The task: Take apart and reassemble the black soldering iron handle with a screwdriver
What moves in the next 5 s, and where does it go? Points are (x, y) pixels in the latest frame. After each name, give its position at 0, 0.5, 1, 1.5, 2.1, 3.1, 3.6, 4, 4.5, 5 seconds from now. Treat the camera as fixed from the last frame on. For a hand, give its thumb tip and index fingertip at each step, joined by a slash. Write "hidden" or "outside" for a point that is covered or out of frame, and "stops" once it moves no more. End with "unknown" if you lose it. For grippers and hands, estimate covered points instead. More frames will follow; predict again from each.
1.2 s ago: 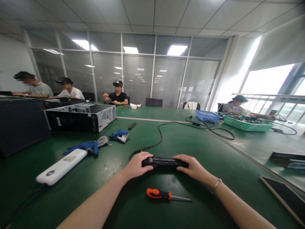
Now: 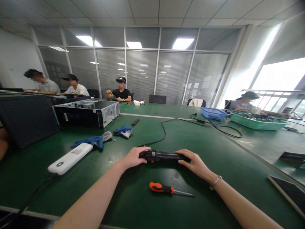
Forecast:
black corded tool body: (166, 158) (164, 158) (165, 157) (168, 158) (169, 157) (168, 158) (168, 158) (167, 160) (169, 164) (166, 163)
orange and black screwdriver: (169, 190) (169, 190) (169, 190) (169, 190) (169, 190) (169, 190) (169, 190) (169, 190) (165, 185) (169, 157)
left hand: (147, 163)/(153, 150) (145, 163)/(152, 147) (149, 162)/(156, 149) (151, 158)/(157, 151) (151, 160)/(158, 151) (151, 161)/(157, 150) (152, 160)/(158, 152) (154, 165)/(157, 154) (155, 167)/(160, 156) (156, 167)/(160, 155)
right hand: (180, 161)/(175, 153) (179, 161)/(175, 154) (179, 159)/(175, 153) (181, 160)/(177, 153) (182, 159)/(179, 152) (181, 159)/(179, 153) (181, 160)/(178, 154) (180, 161)/(178, 156) (159, 190)/(159, 186) (167, 161)/(169, 150)

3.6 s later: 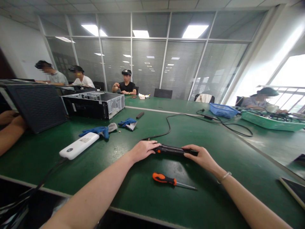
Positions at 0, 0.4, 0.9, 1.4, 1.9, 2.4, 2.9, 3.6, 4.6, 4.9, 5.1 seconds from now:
black handle cover shell: (171, 149) (170, 150) (171, 153) (167, 151) (162, 152) (172, 151) (170, 151) (170, 151) (174, 156) stops
black corded tool body: (172, 151) (171, 152) (174, 156) (171, 156) (174, 157) (188, 156) (188, 156) (188, 155) (177, 159) stops
orange and black screwdriver: (172, 181) (172, 181) (168, 176) (174, 150) (166, 151) (165, 151) (167, 146) (167, 147) (171, 148) (172, 146) (180, 141)
left hand: (155, 153)/(161, 145) (158, 157)/(161, 147) (159, 159)/(163, 148) (159, 159)/(164, 148) (159, 159)/(163, 149) (162, 153)/(167, 153) (160, 155)/(165, 152) (159, 154)/(164, 150) (161, 160)/(166, 155) (160, 160)/(166, 153) (159, 160)/(165, 152)
right hand: (185, 154)/(182, 149) (184, 155)/(182, 150) (162, 180)/(161, 177) (171, 154)/(174, 143) (166, 156)/(162, 144) (167, 153)/(161, 144) (170, 152)/(167, 140) (169, 152)/(166, 140) (172, 153)/(172, 139) (171, 151)/(173, 138) (181, 144)/(193, 131)

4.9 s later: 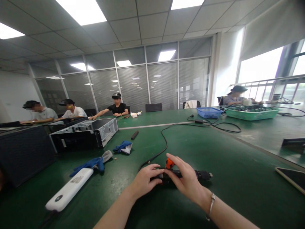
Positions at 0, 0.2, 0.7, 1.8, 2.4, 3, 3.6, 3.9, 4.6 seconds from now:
orange and black screwdriver: (169, 165) (176, 157) (175, 158) (164, 150) (170, 152) (167, 152) (170, 152) (169, 153) (168, 155)
right hand: (169, 171)/(167, 156) (177, 161)/(184, 144) (175, 159)/(181, 144) (163, 153)/(163, 138) (169, 150)/(172, 137) (168, 153)/(169, 138) (169, 151)/(171, 138) (168, 152)/(171, 137) (166, 155)/(167, 141)

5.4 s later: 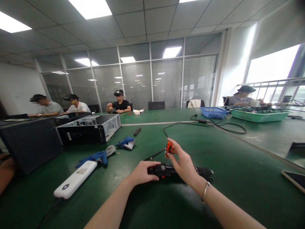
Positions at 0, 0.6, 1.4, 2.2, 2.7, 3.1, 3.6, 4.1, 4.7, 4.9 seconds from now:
black handle cover shell: (172, 170) (171, 170) (177, 169) (182, 170) stops
black corded tool body: (174, 173) (174, 172) (189, 173) stops
orange and black screwdriver: (168, 153) (169, 152) (162, 161) (159, 164) (158, 160) stops
left hand: (158, 181)/(161, 163) (157, 176)/(155, 169) (161, 178)/(159, 172) stops
right hand: (169, 153)/(168, 140) (169, 153)/(168, 139) (164, 166)/(160, 154) (158, 167)/(153, 156) (160, 164)/(154, 153) (161, 165)/(154, 152) (160, 166)/(153, 154) (160, 165)/(155, 154) stops

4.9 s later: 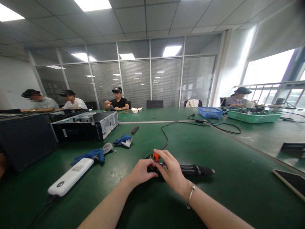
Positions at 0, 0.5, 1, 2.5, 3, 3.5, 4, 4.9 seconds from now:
black handle cover shell: (181, 169) (180, 168) (180, 168) (173, 167) (233, 150) (245, 149) (232, 145) (169, 171)
black corded tool body: (184, 172) (183, 170) (183, 171) (174, 170) (226, 153) (247, 152) (260, 165) (260, 165)
orange and black screwdriver: (156, 158) (155, 157) (155, 156) (173, 193) stops
left hand: (158, 175)/(156, 170) (158, 176)/(156, 170) (157, 176)/(155, 170) (157, 176)/(157, 168) (154, 171)/(155, 167) (153, 170)/(154, 167) (153, 170)/(154, 168) (158, 180)/(160, 162)
right hand: (157, 162)/(153, 150) (158, 161)/(152, 150) (158, 161)/(153, 149) (188, 174)/(182, 164) (229, 153)/(231, 155) (251, 156)/(255, 160) (237, 151)/(241, 152) (181, 175)/(176, 168)

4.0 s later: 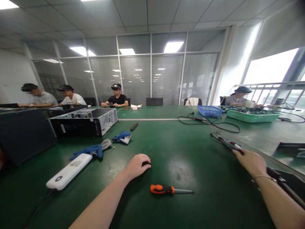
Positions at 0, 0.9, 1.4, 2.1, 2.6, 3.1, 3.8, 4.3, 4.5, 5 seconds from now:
black handle cover shell: (230, 144) (167, 168) (168, 171) (168, 170) (169, 174) (166, 160) (164, 157) stops
black corded tool body: (271, 172) (271, 172) (245, 155) (197, 149) (168, 161) (166, 164) (164, 161) stops
left hand: (151, 167)/(152, 165) (155, 177)/(158, 159) (156, 179)/(158, 167) (156, 180)/(158, 167) (157, 182)/(159, 168) (155, 166)/(157, 156) (150, 161)/(155, 153) stops
right hand: (235, 150)/(238, 151) (179, 172)/(174, 165) (234, 152)/(241, 151) (203, 155)/(200, 149) (178, 166)/(170, 157) (177, 169)/(171, 156) (176, 165)/(171, 155) (175, 162)/(171, 153) stops

